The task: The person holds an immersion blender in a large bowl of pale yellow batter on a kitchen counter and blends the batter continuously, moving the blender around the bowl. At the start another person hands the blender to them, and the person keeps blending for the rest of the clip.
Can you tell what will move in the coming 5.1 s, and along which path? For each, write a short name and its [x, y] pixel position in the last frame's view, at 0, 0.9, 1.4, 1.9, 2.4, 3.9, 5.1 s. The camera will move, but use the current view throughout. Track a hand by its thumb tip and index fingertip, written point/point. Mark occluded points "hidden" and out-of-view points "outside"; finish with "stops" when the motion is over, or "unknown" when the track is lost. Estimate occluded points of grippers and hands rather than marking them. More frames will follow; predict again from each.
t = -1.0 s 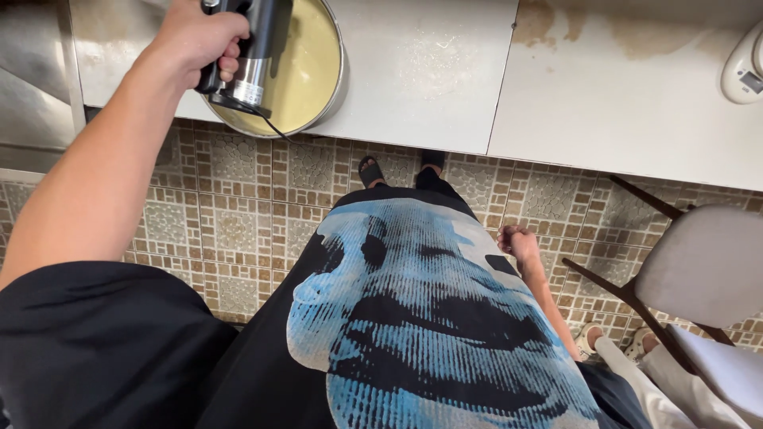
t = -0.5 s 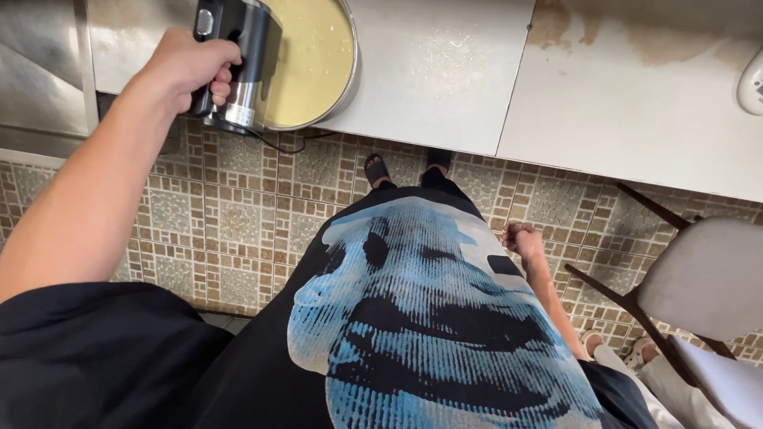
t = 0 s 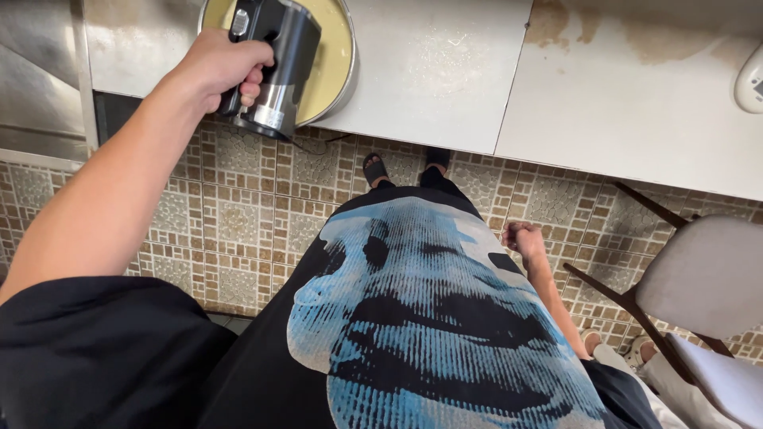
black and silver electric hand mixer: [277, 66] [240, 69] [265, 69] [248, 43] [250, 69] [254, 65] [244, 48]
left hand: [269, 58]/[258, 63] [238, 62]/[225, 70] [263, 64]/[253, 69] [241, 28]/[229, 32] [247, 62]/[236, 69] [250, 56]/[240, 63] [241, 35]/[231, 40]

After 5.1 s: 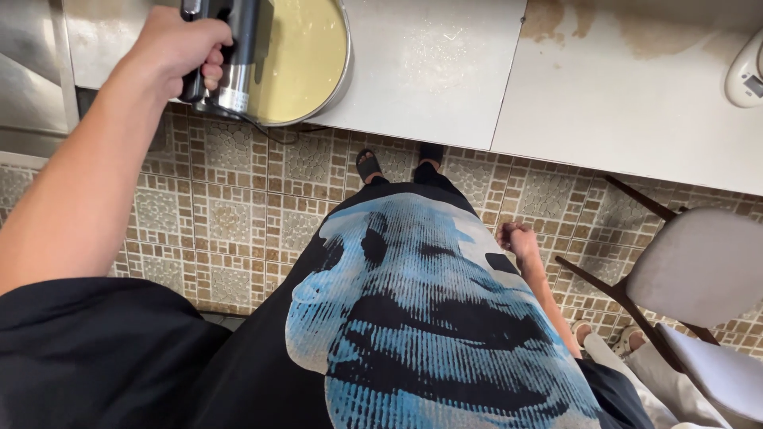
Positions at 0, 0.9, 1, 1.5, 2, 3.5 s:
black and silver electric hand mixer: [231, 50] [253, 36] [241, 32] [238, 69] [269, 62] [275, 54]
left hand: [228, 37]/[218, 42] [246, 16]/[234, 23] [235, 10]/[224, 18] [235, 58]/[225, 59] [259, 51]/[249, 49] [266, 36]/[253, 41]

